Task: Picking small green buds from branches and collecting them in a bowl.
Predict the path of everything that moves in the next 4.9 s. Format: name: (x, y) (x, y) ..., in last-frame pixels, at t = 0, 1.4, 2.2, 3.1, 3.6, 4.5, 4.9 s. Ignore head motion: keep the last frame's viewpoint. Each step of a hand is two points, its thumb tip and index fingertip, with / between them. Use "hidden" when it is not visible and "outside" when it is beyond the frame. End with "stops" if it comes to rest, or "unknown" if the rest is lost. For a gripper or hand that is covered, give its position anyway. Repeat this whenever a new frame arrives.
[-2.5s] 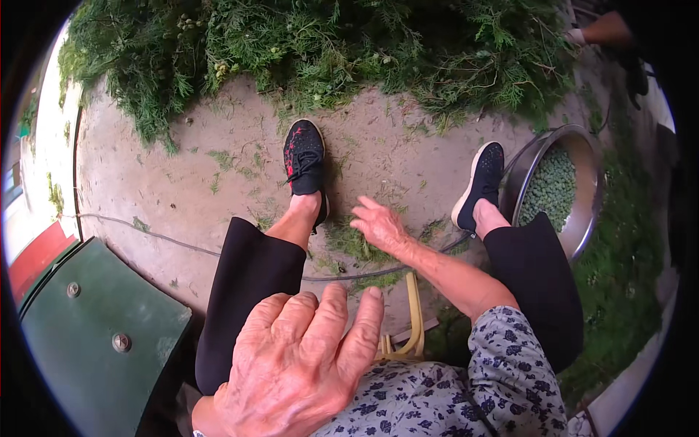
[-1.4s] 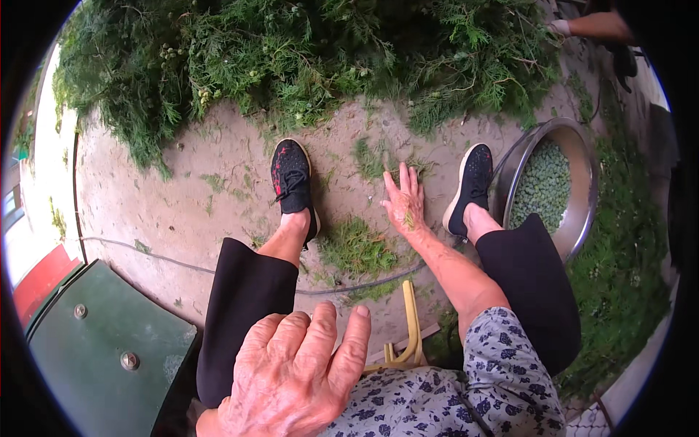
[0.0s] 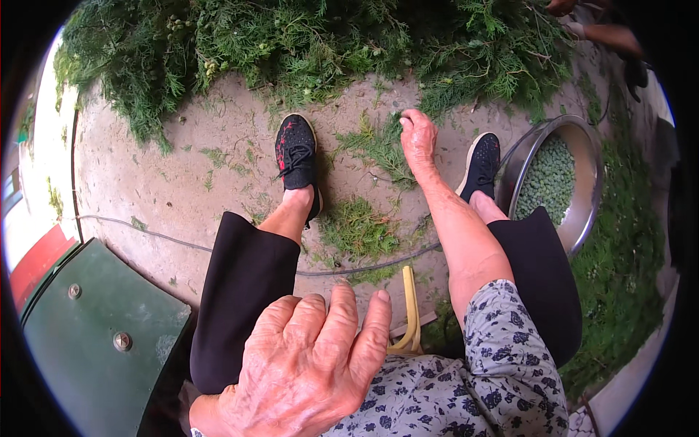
small cypress sprig with buds: hidden hidden (471, 96) (434, 104) (389, 131) (361, 269) (370, 300)
left hand: (361, 345)/(394, 295) (335, 314)/(347, 261) (346, 305)/(312, 305) (354, 333)/(378, 285) (341, 262)/(317, 196) (360, 254)/(356, 241) (359, 259)/(363, 246)
right hand: (401, 121)/(405, 113) (404, 121)/(405, 115) (341, 318)/(344, 295) (451, 87)/(454, 81) (401, 137)/(398, 128) (398, 216)/(382, 204) (403, 239)/(365, 218)

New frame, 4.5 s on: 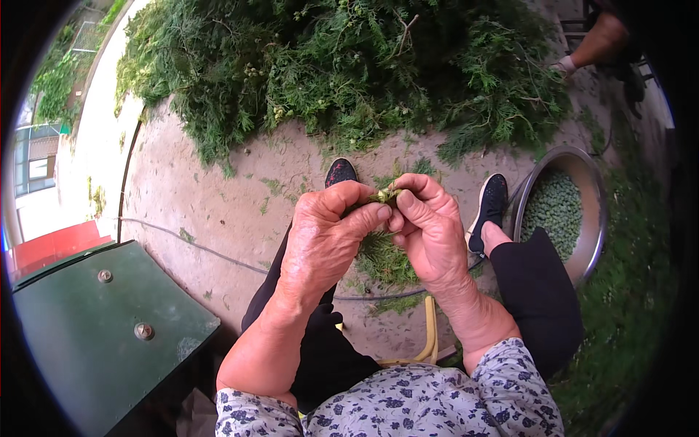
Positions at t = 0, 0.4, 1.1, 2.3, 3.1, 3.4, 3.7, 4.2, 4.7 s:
small cypress sprig with buds: (384, 199) (388, 204) (374, 260) hidden hidden hidden hidden hidden hidden
leafy cypress sprig with buds: hidden hidden hidden hidden (400, 121) (396, 170) stops
left hand: (385, 209)/(383, 205) (384, 210)/(387, 208) (386, 244)/(382, 238) (397, 331)/(421, 289) (404, 314)/(419, 276) (397, 309)/(408, 282) (400, 317)/(417, 277) (400, 317)/(417, 277) (400, 305)/(412, 274)
right hand: (406, 192)/(397, 187) (405, 190)/(387, 186) (410, 193)/(399, 191) (418, 161)/(415, 154) (409, 124)/(408, 114) (416, 186)/(414, 180) (436, 115)/(440, 102) (429, 178)/(429, 172) (417, 178)/(419, 174)

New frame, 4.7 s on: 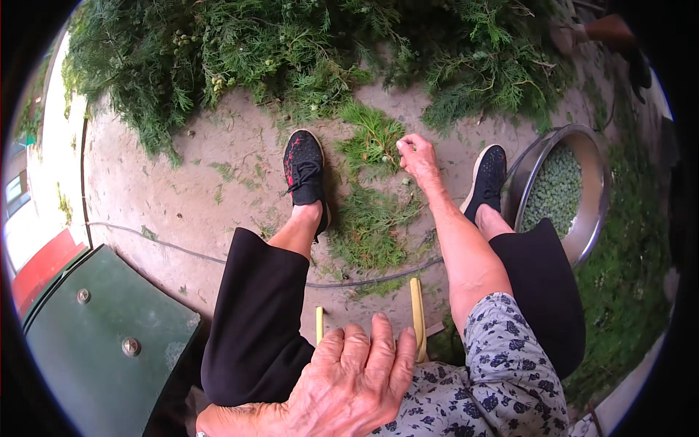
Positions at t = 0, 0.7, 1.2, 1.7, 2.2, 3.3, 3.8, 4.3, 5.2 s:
leafy cypress sprig with buds: (371, 146) (371, 146) (374, 144) (383, 220) (379, 326) (376, 308) (420, 273) (393, 265) (367, 254)
left hand: (384, 370)/(400, 332) (387, 377)/(417, 329) (379, 364)/(402, 322) (341, 256)/(332, 216) (423, 325)/(420, 276) (351, 326)/(376, 301) (418, 293)/(423, 269) (388, 291)/(410, 279) (401, 395)/(422, 367)
right hand: (399, 146)/(402, 141) (410, 173)/(412, 173) (392, 159)/(394, 158) (425, 199)/(423, 195) (525, 277)/(501, 242) (464, 382)/(479, 300) (561, 301)/(535, 266) (598, 195)/(595, 179) (388, 171)/(390, 171)

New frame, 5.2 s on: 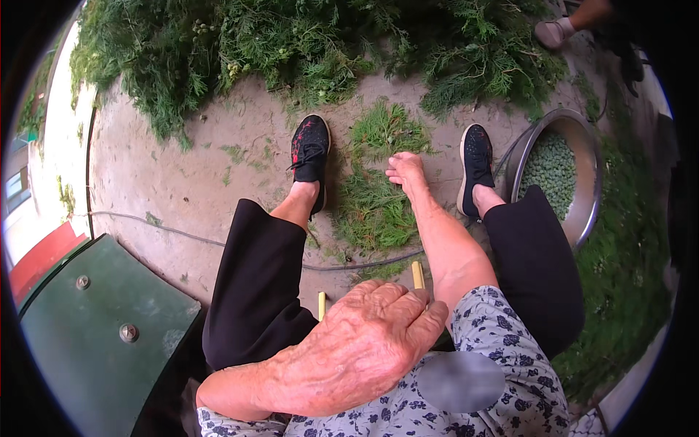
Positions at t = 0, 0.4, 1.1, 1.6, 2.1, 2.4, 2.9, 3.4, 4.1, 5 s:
fan-shaped bright green cypress sprig: (387, 131) (383, 125) (420, 149) (446, 88) (437, 103) (434, 147) (377, 203) stops
left hand: (413, 343)/(433, 308) (410, 304)/(418, 274) (420, 190)/(407, 200) (446, 209)/(445, 196) (448, 219)/(444, 242) (436, 236)/(414, 261) (404, 302)/(411, 290) (400, 351)/(422, 311) (386, 356)/(405, 306) (394, 356)/(408, 304)
right hand: (388, 157)/(391, 158) (396, 144)/(399, 145) (460, 203)/(463, 200) (505, 190)/(488, 185) (482, 217)/(476, 194) (519, 177)/(521, 160) (575, 161)/(576, 150) (379, 167)/(378, 145) (394, 152)/(394, 145) (373, 141)/(376, 136)

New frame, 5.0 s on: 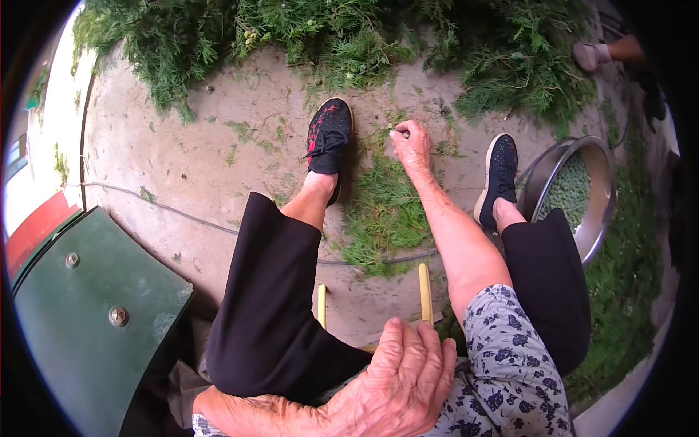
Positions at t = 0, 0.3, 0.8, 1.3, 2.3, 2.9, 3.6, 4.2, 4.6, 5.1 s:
fan-shaped bright green cypress sprig: (389, 199) (389, 199) (389, 199) (389, 199) (389, 199) (389, 199) (389, 199) (388, 216) (385, 211) (385, 211)
left hand: (424, 389)/(445, 340) (421, 390)/(447, 341) (428, 389)/(446, 342) (429, 388)/(444, 341) (429, 385)/(453, 338) (424, 387)/(449, 338) (423, 379)/(450, 337) (411, 392)/(435, 343) (402, 389)/(421, 338) (390, 388)/(407, 340)
right hand: (395, 134)/(399, 129) (403, 138)/(406, 135) (401, 129)/(410, 125) (400, 125)/(401, 117) (390, 141)/(391, 133) (396, 132)/(400, 120) (574, 161)/(585, 151) (376, 215)/(378, 200) (363, 186)/(359, 159) (352, 97)/(342, 75)

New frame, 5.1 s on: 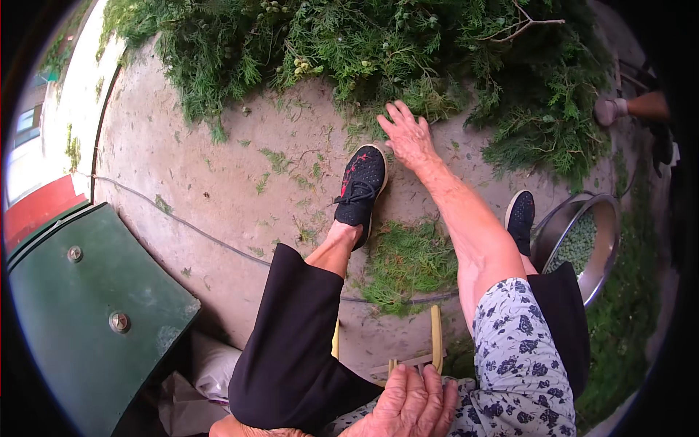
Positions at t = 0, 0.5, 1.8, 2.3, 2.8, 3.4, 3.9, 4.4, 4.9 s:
clump of loose cypress sprigs: (404, 109) (420, 128) (487, 170) (482, 174) stops
small round green bud: hidden hidden (373, 149) (373, 149) (373, 149) (373, 149) (373, 149) (394, 142) (405, 161)
left hand: (425, 421)/(443, 382) (429, 406)/(446, 385) (422, 432)/(446, 392) (427, 432)/(447, 391) outside/(448, 401) (429, 434)/(451, 393) (433, 432)/(455, 389) (431, 429)/(453, 387) (440, 403)/(456, 381)
right hand: (390, 142)/(383, 118) (429, 154)/(421, 141) (435, 174)/(438, 154) (334, 114)/(330, 110) (425, 163)/(422, 151) (386, 125)/(383, 119) (420, 104)/(419, 97) (387, 144)/(388, 134) (400, 162)/(402, 151)

